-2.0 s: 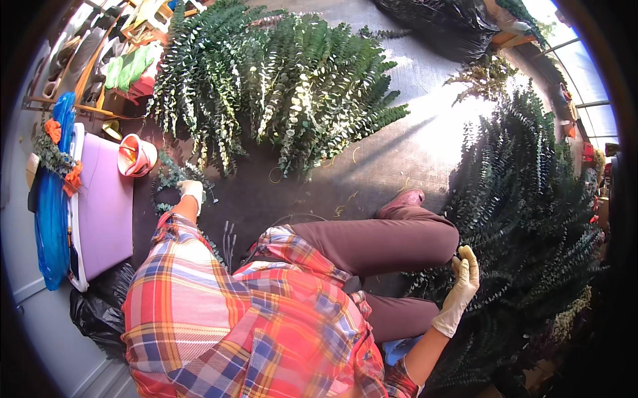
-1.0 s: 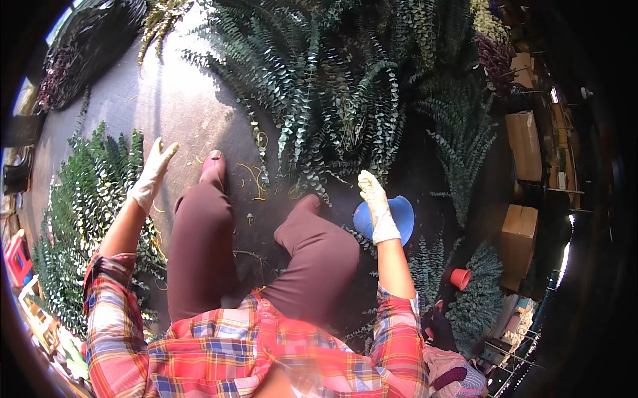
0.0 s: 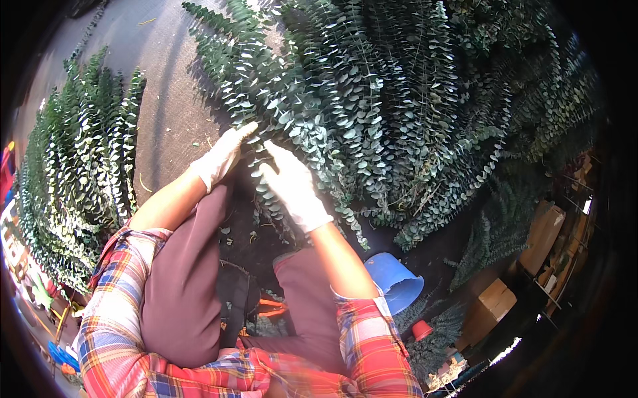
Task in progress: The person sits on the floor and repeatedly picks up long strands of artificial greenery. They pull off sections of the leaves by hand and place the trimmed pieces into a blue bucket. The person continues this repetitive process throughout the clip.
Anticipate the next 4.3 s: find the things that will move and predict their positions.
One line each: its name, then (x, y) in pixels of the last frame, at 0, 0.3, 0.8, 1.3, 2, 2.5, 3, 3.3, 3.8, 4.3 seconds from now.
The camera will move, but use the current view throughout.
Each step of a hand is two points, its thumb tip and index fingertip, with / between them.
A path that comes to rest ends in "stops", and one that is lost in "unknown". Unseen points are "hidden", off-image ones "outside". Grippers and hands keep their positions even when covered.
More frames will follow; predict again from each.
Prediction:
bunch of long eucalyptus stems: (264, 95) (282, 97) (249, 98) (262, 99) (227, 98) (229, 105) (240, 100) (238, 92) (310, 78) (241, 85)
leafy bunch of eucalyptus stems: (279, 139) (269, 158) (226, 144) (225, 160) stops
left hand: (255, 124)/(262, 129) (239, 123)/(245, 126) (218, 110)/(232, 109) (221, 128)/(214, 114) (228, 135)/(206, 96) (225, 134)/(190, 96) (233, 147)/(251, 136) (234, 145)/(249, 138) (232, 153)/(247, 142) (251, 142)/(242, 122)
right hand: (267, 164)/(273, 143) (322, 156)/(343, 139) (259, 184)/(270, 158) (298, 139)/(308, 123) (298, 129)/(299, 124) (305, 134)/(308, 129) (259, 157)/(269, 140) (258, 160)/(271, 135) (311, 141)/(322, 118) (269, 151)/(280, 127)

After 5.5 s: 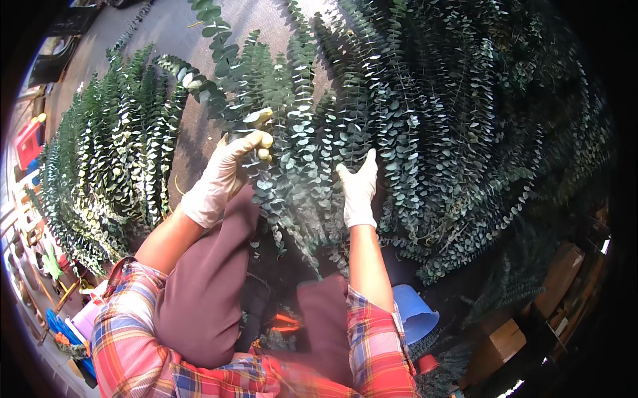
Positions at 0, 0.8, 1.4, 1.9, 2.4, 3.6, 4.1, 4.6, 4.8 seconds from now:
bunch of long eucalyptus stems: (249, 109) (255, 117) (246, 109) (254, 119) (240, 117) hidden hidden (55, 273) (53, 253)
thin eucalyptus sprig: hidden hidden (357, 173) (357, 173) (331, 134) (338, 211) hidden hidden hidden
left hand: (254, 136)/(262, 120) (263, 150)/(266, 134) (243, 135)/(247, 126) (263, 143)/(271, 132) (258, 144)/(265, 134) unknown
right hand: (333, 166)/(367, 147) (296, 161)/(301, 150) (278, 174)/(296, 149) (309, 148)/(308, 144) (314, 149)/(314, 138) (364, 202)/(397, 182) (61, 282)/(60, 267) (92, 298)/(90, 273) (102, 316)/(98, 290)

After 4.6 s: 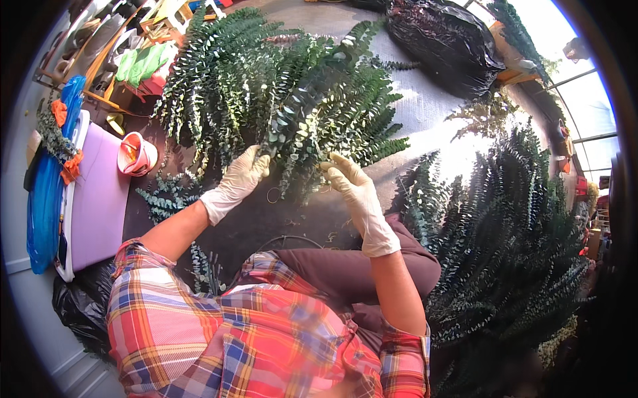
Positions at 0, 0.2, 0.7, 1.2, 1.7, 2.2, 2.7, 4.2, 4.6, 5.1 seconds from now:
bunch of long eucalyptus stems: (304, 104) (232, 73) (295, 106) hidden hidden hidden hidden hidden hidden hidden
leafy bunch of eucalyptus stems: (419, 199) (419, 199) (419, 199) (411, 229) (394, 198) (396, 184) (396, 196) outside outside outside
left hand: (267, 157)/(269, 156) (209, 101)/(211, 103) (305, 155)/(295, 146) (393, 222)/(381, 211) (409, 217)/(401, 215) (413, 214)/(411, 215) (415, 222)/(412, 225) outside outside outside
right hand: (333, 172)/(334, 158) (390, 202)/(384, 187) (438, 289)/(447, 287) (419, 249)/(424, 248) (389, 224)/(399, 226) (396, 220)/(406, 220) (403, 247)/(407, 251) outside outside outside

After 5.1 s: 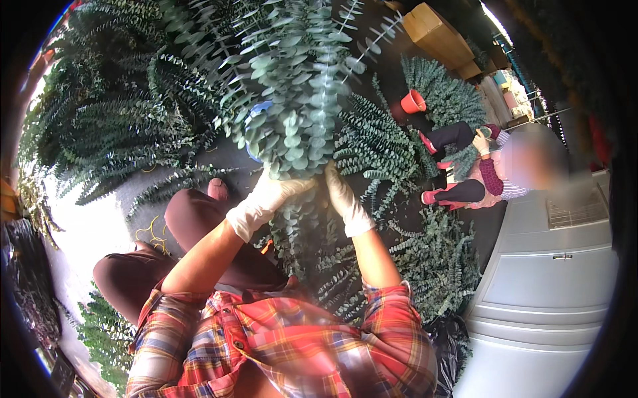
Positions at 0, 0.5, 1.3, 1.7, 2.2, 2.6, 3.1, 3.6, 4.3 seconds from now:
leafy bunch of eucalyptus stems: (294, 129) (256, 137) (261, 140) (241, 132) (255, 136) (260, 140) (234, 143) (234, 136) (232, 119)
round-leaved eucalyptus stem: (327, 109) (325, 113) (281, 85) (315, 73) (341, 71) (331, 68) (263, 79) (195, 165) (350, 78)
left hand: (312, 182)/(313, 170) (266, 118)/(272, 119) (268, 151)/(280, 141) (258, 140)/(266, 136) (255, 142)/(272, 134) (225, 148)/(253, 132) (244, 138)/(257, 138) (225, 144)/(240, 140) (255, 143)/(266, 142)
right hand: (328, 164)/(309, 158) (307, 147)/(301, 146) (267, 125)/(273, 113) (283, 120)/(275, 116) (300, 110)/(294, 108) (295, 99)/(297, 97) (256, 112)/(254, 111) (250, 169)/(262, 152) (311, 136)/(307, 132)

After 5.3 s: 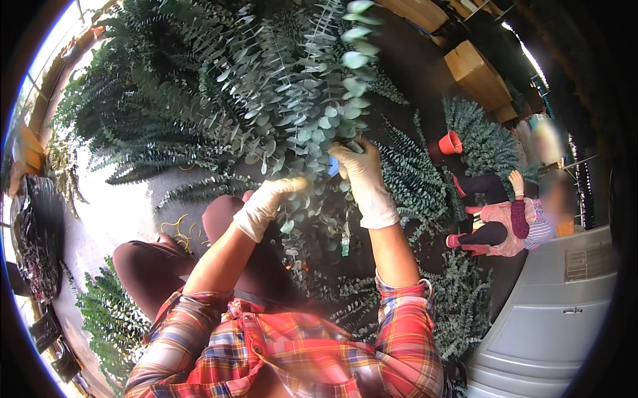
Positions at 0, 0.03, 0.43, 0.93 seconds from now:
leafy bunch of eucalyptus stems: (289, 129) (288, 129) (251, 137) (275, 135)
round-leaved eucalyptus stem: (354, 85) (360, 84) (444, 113) hidden
left hand: (302, 181)/(311, 174) (302, 180)/(311, 175) (277, 155)/(292, 146) (301, 179)/(301, 165)
right hand: (328, 148)/(332, 140) (331, 146)/(333, 139) (425, 125)/(418, 118) (295, 198)/(307, 170)

